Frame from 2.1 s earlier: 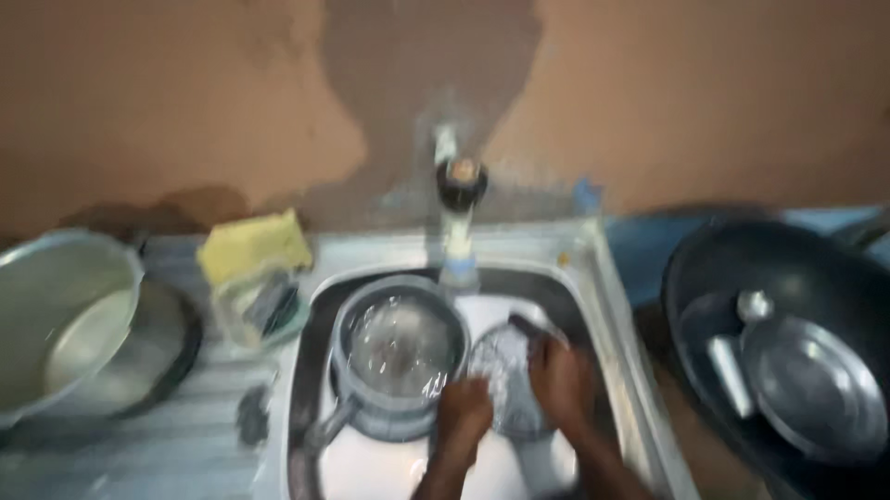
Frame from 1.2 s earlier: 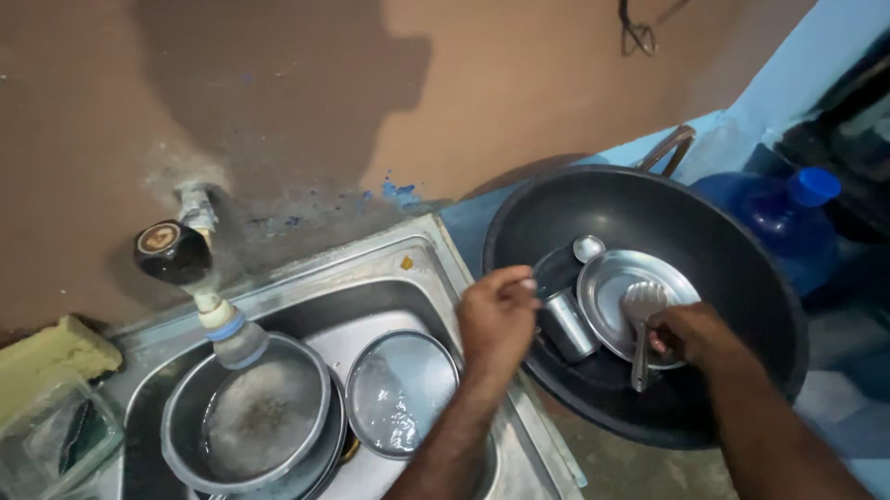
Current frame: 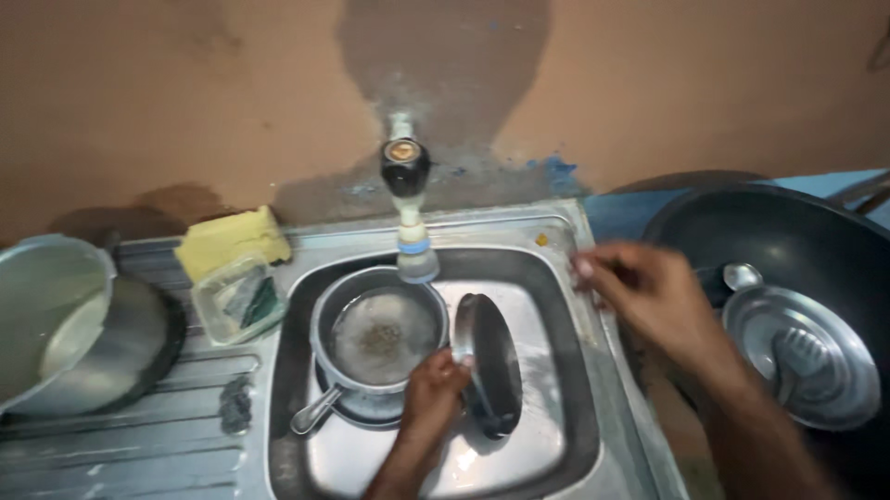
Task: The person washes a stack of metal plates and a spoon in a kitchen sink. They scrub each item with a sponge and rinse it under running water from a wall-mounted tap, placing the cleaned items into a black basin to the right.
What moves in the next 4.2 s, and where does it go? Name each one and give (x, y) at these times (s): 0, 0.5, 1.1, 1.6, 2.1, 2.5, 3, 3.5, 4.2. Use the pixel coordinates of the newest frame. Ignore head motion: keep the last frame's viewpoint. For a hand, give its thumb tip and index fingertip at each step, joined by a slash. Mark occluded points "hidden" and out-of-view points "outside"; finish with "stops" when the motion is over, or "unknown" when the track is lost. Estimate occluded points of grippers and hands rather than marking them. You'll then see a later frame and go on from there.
round rimmed steel plate: (488, 364) (465, 343) (474, 319) (469, 336) (411, 377) (453, 382) (446, 373) (468, 375) (552, 342)
left hand: (471, 361)/(477, 362) (400, 323)/(417, 321) (413, 290)/(430, 291) (408, 303)/(417, 304) (347, 353)/(365, 359) (420, 302)/(426, 298) (357, 171)/(356, 152) (470, 129)/(435, 137) (485, 346)/(493, 347)
right hand: (575, 264)/(568, 256) (396, 189)/(395, 166) (419, 187)/(375, 150) (514, 304)/(518, 303) (491, 339)/(452, 387) (496, 390)/(483, 376) (485, 387)/(489, 363) (519, 391)/(523, 371) (608, 349)/(620, 309)

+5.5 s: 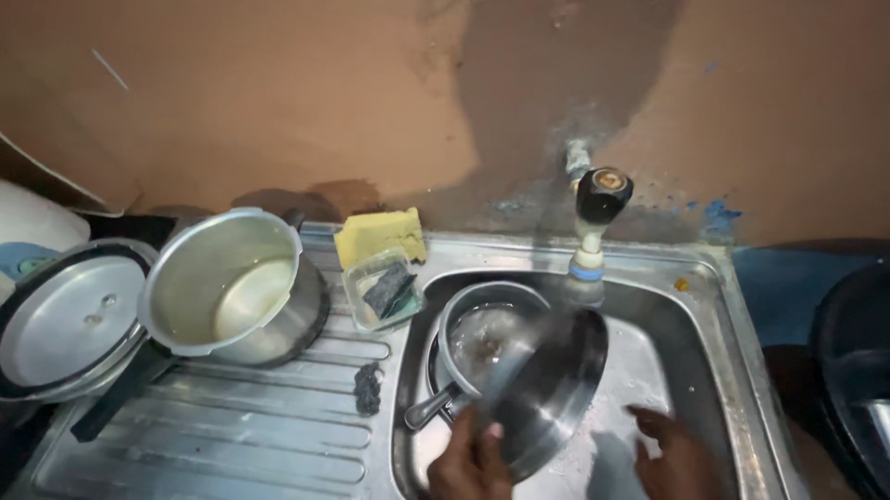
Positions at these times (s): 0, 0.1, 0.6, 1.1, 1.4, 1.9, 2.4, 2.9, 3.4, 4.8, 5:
round rimmed steel plate: (545, 393) (504, 404) (453, 413) (458, 401) (449, 400) (468, 406) (499, 416) (535, 410) (553, 406) stops
dark scouring pad: (388, 290) (388, 290) (388, 290) (369, 239) (360, 305) (408, 269) (446, 408) (446, 408) (521, 383) (550, 346) (514, 363)
left hand: (489, 436)/(490, 396) (460, 430)/(457, 395) (428, 430)/(431, 398) (431, 428)/(434, 397) (428, 426)/(431, 396) (412, 411)/(410, 395) (422, 408)/(423, 399) (455, 392)/(462, 386) (483, 384)/(492, 378) (501, 372)/(492, 340) (500, 381)/(492, 349)
right hand: (653, 414)/(661, 410) (632, 415)/(641, 413) (394, 293)/(430, 277) (394, 245)/(392, 238) (388, 306)/(375, 289) (452, 264)/(448, 250) (571, 246)/(581, 220) (565, 164)/(597, 182) (547, 417)/(542, 364) (545, 358)/(566, 354) (518, 358)/(514, 368)

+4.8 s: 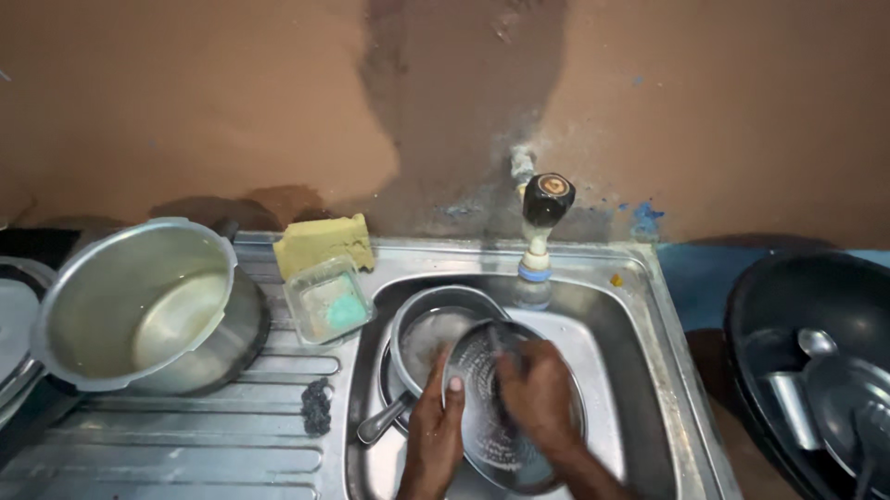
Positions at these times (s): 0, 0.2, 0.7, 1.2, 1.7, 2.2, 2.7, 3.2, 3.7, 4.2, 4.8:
round rimmed steel plate: (512, 407) (509, 409) (504, 398) (463, 389) (452, 396) (468, 400) (505, 409) (500, 409) (454, 368) (476, 415) (488, 408)
dark scouring pad: (503, 347) (470, 366) (462, 348) (449, 446) (443, 451) (513, 383) (477, 322) (424, 382) (419, 452) (506, 377) (440, 399)
left hand: (456, 376)/(445, 345) (456, 386)/(446, 354) (436, 378)/(433, 351) (389, 357)/(390, 346) (388, 368)/(387, 357) (409, 366)/(408, 352) (415, 366)/(432, 386) (402, 367)/(431, 391) (384, 365)/(383, 360) (408, 371)/(411, 385) (421, 360)/(425, 363)
right hand: (498, 359)/(517, 353) (472, 360)/(468, 371) (467, 352)/(468, 354) (482, 468)/(460, 459) (468, 455)/(445, 434) (523, 398)/(514, 375) (472, 337)/(476, 327) (439, 387)/(429, 361) (457, 458)/(425, 444) (537, 385)/(508, 363) (477, 423)/(446, 393)

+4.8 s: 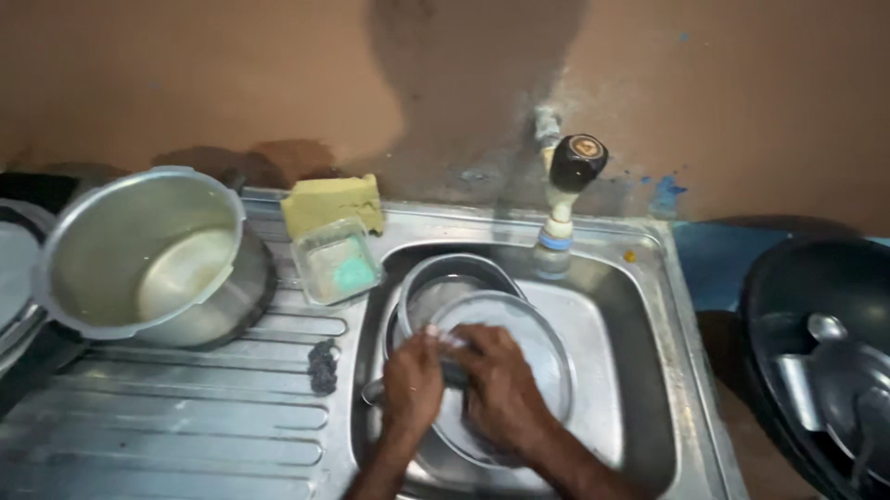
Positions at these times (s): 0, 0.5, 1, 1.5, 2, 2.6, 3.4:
round rimmed steel plate: (496, 376) (492, 367) (472, 365) (464, 397) (480, 407) (479, 413) (485, 420)
dark scouring pad: (453, 364) (454, 338) (537, 410) (583, 310) (480, 357) (530, 370) (480, 351)
left hand: (432, 325)/(434, 330) (432, 321)/(437, 327) (407, 339)/(394, 307) (433, 347)/(437, 379) (426, 338)/(441, 387) (440, 375)/(442, 404) (419, 340)/(453, 355)
right hand: (485, 390)/(456, 359) (480, 361)/(452, 323) (534, 437)/(525, 406) (586, 323)/(585, 317) (507, 390)/(477, 341) (532, 367)/(519, 354) (480, 365)/(483, 345)

